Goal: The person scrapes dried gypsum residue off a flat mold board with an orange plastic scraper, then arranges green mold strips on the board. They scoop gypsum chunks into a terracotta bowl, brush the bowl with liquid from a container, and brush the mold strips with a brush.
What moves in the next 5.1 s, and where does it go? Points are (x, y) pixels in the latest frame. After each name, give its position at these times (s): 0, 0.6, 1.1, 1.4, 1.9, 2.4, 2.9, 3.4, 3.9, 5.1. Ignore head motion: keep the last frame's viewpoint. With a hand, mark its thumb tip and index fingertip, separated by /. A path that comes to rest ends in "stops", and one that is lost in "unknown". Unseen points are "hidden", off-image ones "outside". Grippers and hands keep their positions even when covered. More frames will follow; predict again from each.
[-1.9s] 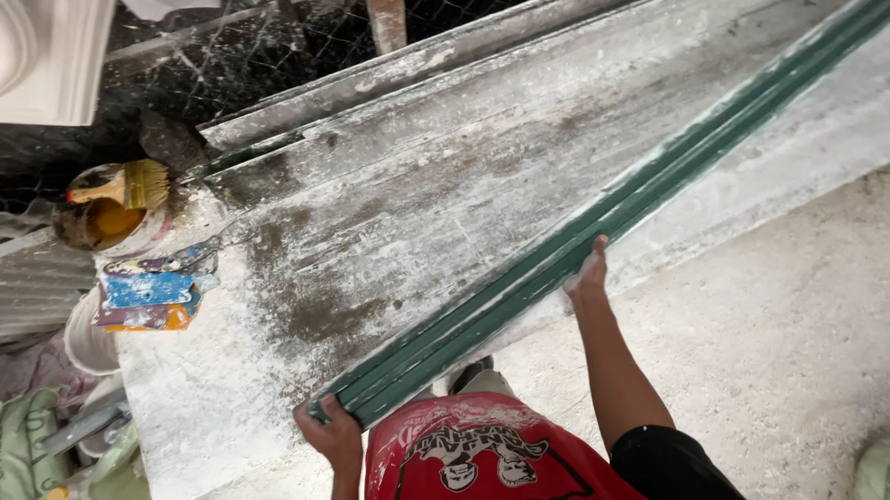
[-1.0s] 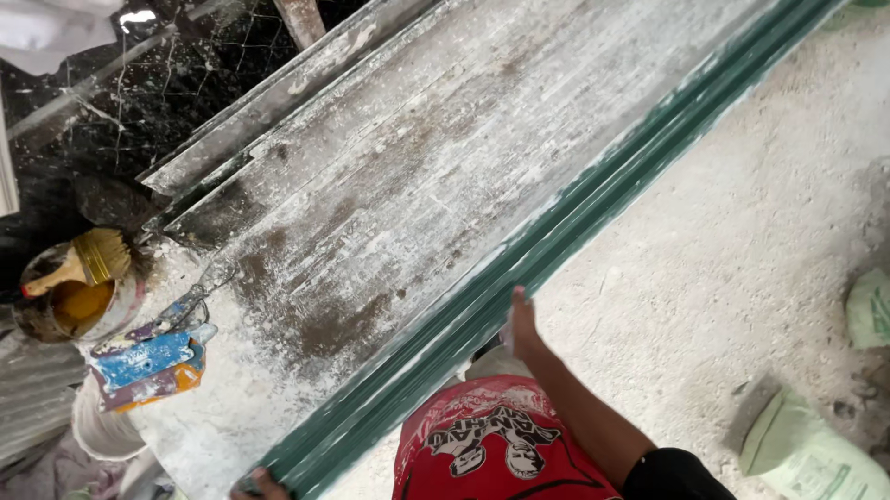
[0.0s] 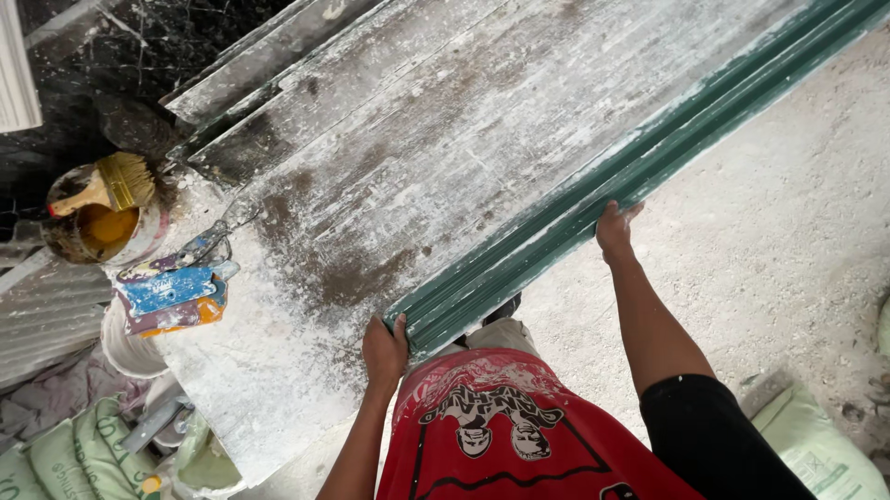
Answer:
dark teal mold strip: (626, 169) (617, 179) (708, 101) stops
olive green mold strip: hidden hidden hidden hidden outside (549, 1) outside (587, 59) (608, 75) (606, 71)
left hand: (401, 314)/(387, 324) (413, 305)/(395, 308) (341, 156)/(306, 136) (317, 86)/(280, 43) (344, 131)/(330, 117) (400, 192)/(395, 191) (396, 201)/(384, 200) (387, 286)/(377, 280) (443, 253)/(437, 251) (461, 246)/(445, 234)
right hand: (613, 186)/(653, 190) (610, 181)/(626, 177) (582, 128)/(601, 101) (548, 120)/(553, 100) (561, 32)/(548, 36) (585, 11)/(570, 31) (573, 36)/(566, 55) (582, 120)/(574, 131) (639, 82)/(630, 96) (617, 112)/(623, 130)

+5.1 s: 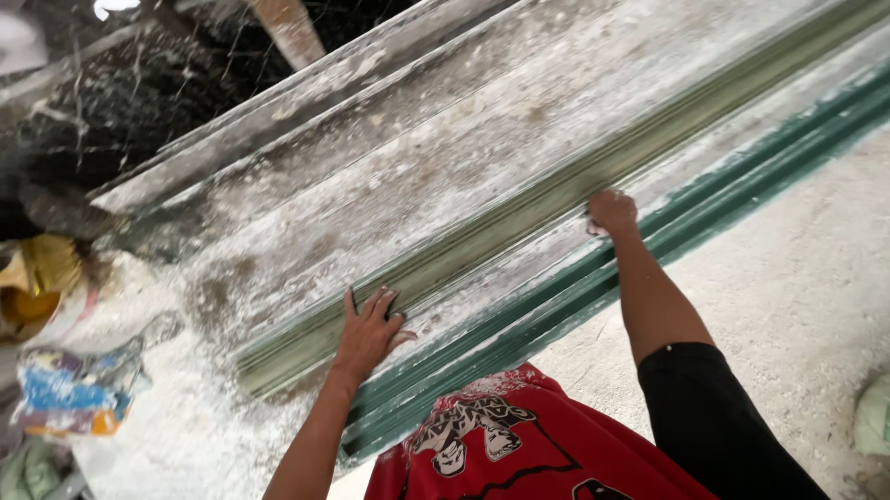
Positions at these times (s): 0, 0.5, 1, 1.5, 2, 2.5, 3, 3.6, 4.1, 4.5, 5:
olive green mold strip: (563, 192) (523, 214) (506, 230) stops
medium green mold strip: (403, 118) (403, 118) (403, 118) (403, 118) (411, 85) (463, 150) (475, 169) (506, 136) (485, 159) (453, 170) (449, 173)
left hand: (414, 338)/(399, 323) (251, 361)/(236, 376) (254, 373)/(250, 382) (256, 250)/(227, 238) (268, 185)/(229, 162) (318, 270)/(313, 266) (319, 304)/(304, 306) (345, 268)/(343, 267) (297, 267)/(286, 253) (217, 293)/(208, 317) (216, 292)/(211, 316)
right hand: (587, 206)/(593, 224) (588, 200)/(598, 216) (591, 195)/(605, 210) (523, 166)/(537, 169) (478, 170)/(472, 173) (536, 119)/(524, 128) (522, 143)/(514, 155) (541, 136)/(540, 156) (539, 136)/(556, 141) (538, 132)/(570, 129) (537, 133)/(544, 142)

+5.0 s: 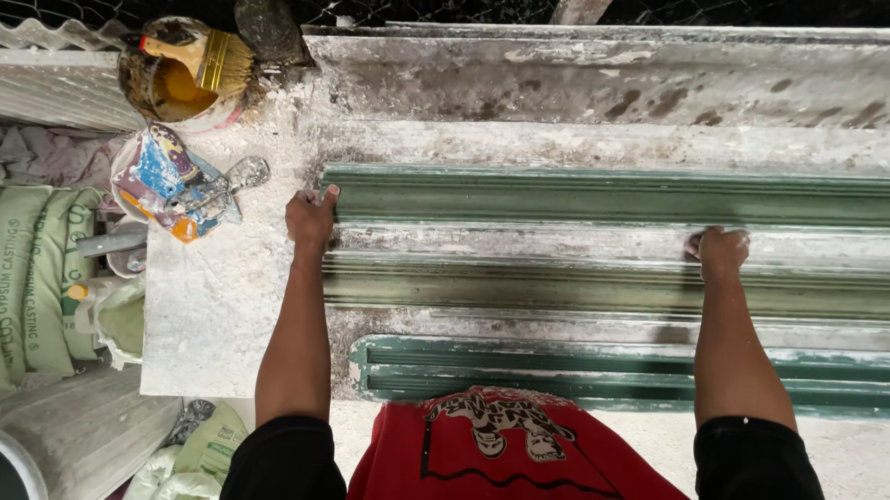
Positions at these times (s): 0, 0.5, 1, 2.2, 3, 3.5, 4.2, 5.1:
dark teal mold strip: (619, 378) (619, 378) (619, 378) (653, 421) (284, 392) stops
medium green mold strip: (605, 199) (587, 185) stops
plaster-coated terracotta bowl: (128, 181) (128, 181) (128, 181) (128, 181) (128, 181) (128, 181) (128, 181) (0, 221)
small black rectangular container: hidden hidden hidden hidden hidden hidden (145, 180) (32, 227)
left hand: (341, 177)/(322, 194) (323, 200)/(312, 207) (333, 259)/(319, 282) (381, 349)/(354, 349) (381, 333)/(383, 334) (332, 300)/(329, 314) (145, 215)/(152, 225) (38, 298)/(43, 290)
right hand: (714, 214)/(712, 225) (689, 232)/(714, 220) (594, 287)/(663, 270) (597, 383)/(615, 407) (606, 392)/(601, 389) (647, 401)/(652, 403) (206, 302)/(191, 282) (196, 255)/(185, 249)

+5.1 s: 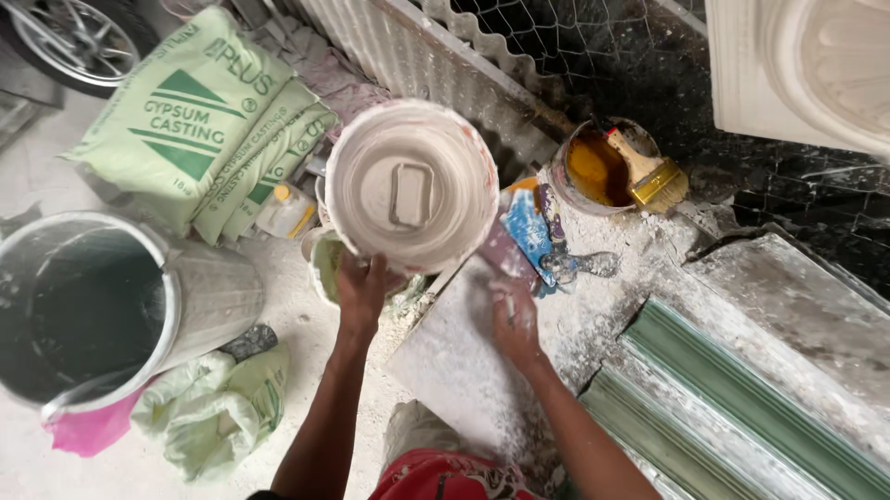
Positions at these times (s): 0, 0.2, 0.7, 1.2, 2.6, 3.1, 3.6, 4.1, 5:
plaster-coated terracotta bowl: (412, 185) (401, 234) (385, 299) (455, 307) (484, 335) (475, 350) (474, 350) (550, 351) hidden
small black rectangular container: (410, 194) (408, 243) (396, 306) (446, 311) (480, 348) (485, 330) (513, 302) stops
blue plastic scraper: (528, 229) (517, 235) (514, 219) (547, 231) (547, 231) (547, 231) (550, 251) (521, 249) (385, 147)
plaster-crusted putty knife: (577, 264) (577, 260) (570, 252) (579, 238) (586, 249) stops
purple plastic scraper: (506, 253) (503, 267) (486, 237) (529, 237) stops
left hand: (381, 253)/(371, 239) (365, 303)/(352, 281) (354, 370)/(348, 357) (397, 365)/(389, 338) (489, 337)/(466, 292) (496, 311)/(492, 294) (536, 248)/(548, 204) (501, 225)/(503, 219) (380, 164)/(380, 155)
right hand: (498, 294)/(491, 282) (520, 288)/(530, 266) (495, 264)/(502, 240) (574, 280)/(575, 267) (513, 339)/(518, 328) (492, 352)/(502, 329) (559, 362)/(577, 352) (620, 376)/(660, 365) (382, 274)/(396, 263)

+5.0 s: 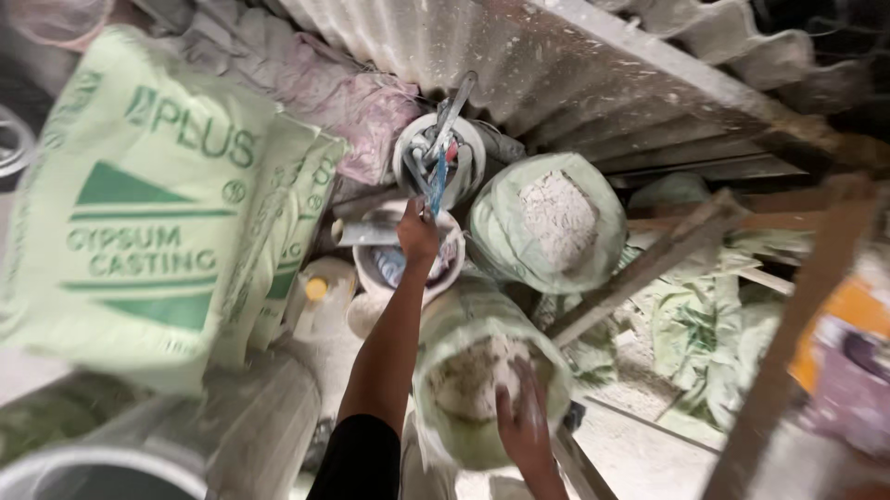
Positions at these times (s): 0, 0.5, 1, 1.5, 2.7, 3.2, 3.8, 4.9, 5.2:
small black rectangular container: outside outside outside outside outside outside outside outside (645, 462)
blue plastic scraper: (437, 181) (442, 165) (454, 169) stops
left hand: (431, 203)/(427, 191) (450, 196)/(441, 174) (577, 389)/(582, 407) (871, 489)/(805, 410) outside outside outside outside/(643, 387) (608, 419)/(563, 376)
right hand: (502, 386)/(513, 362) (496, 421)/(501, 400) outside outside outside outside/(834, 492) outside outside outside

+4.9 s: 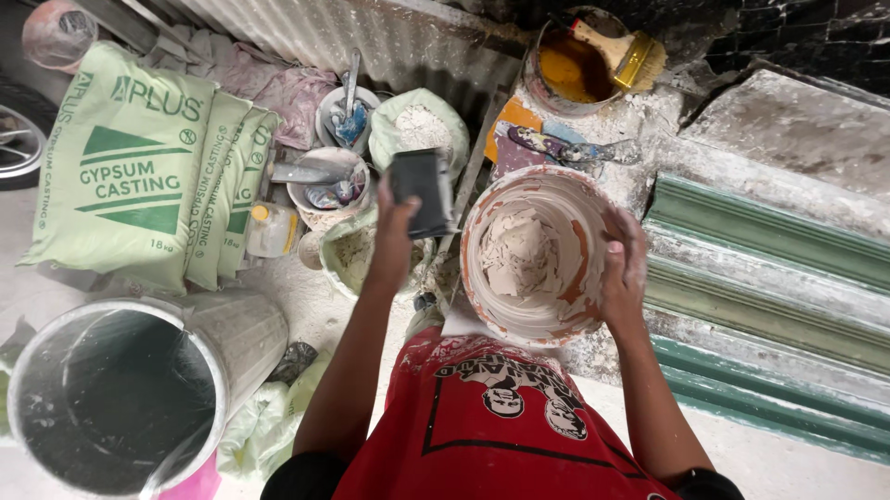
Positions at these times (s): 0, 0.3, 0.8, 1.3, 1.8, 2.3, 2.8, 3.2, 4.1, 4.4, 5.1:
plaster-coated terracotta bowl: (542, 256) (544, 256) (544, 256) (553, 271) (597, 299) (525, 240) (540, 285) (537, 278) (529, 269) (529, 281) (528, 278)
small black rectangular container: (423, 192) (422, 230) (447, 250) (448, 217) (539, 175) (538, 171) (537, 165) stops
plaster-crusted putty knife: (570, 150) (570, 150) (570, 150) (570, 150) (570, 150) (570, 150) (570, 150) (570, 150) (570, 150) (570, 150) (592, 152)
left hand: (411, 202)/(392, 170) (420, 229)/(395, 211) (452, 234)/(433, 213) (458, 210)/(438, 192) (507, 147)/(509, 163) (457, 205)/(485, 209) (473, 227)/(510, 228) (460, 207)/(485, 194) (463, 195)/(460, 185) (509, 248)/(501, 211) (466, 274)/(449, 228)
right hand: (612, 241)/(617, 208) (615, 248)/(619, 229) (610, 262)/(626, 243) (631, 278)/(638, 272) (685, 300)/(688, 293) (610, 272)/(596, 251) (561, 281)/(537, 261) (628, 267)/(610, 247) (604, 256)/(600, 238) (593, 251)/(621, 240) (574, 175)/(581, 156)

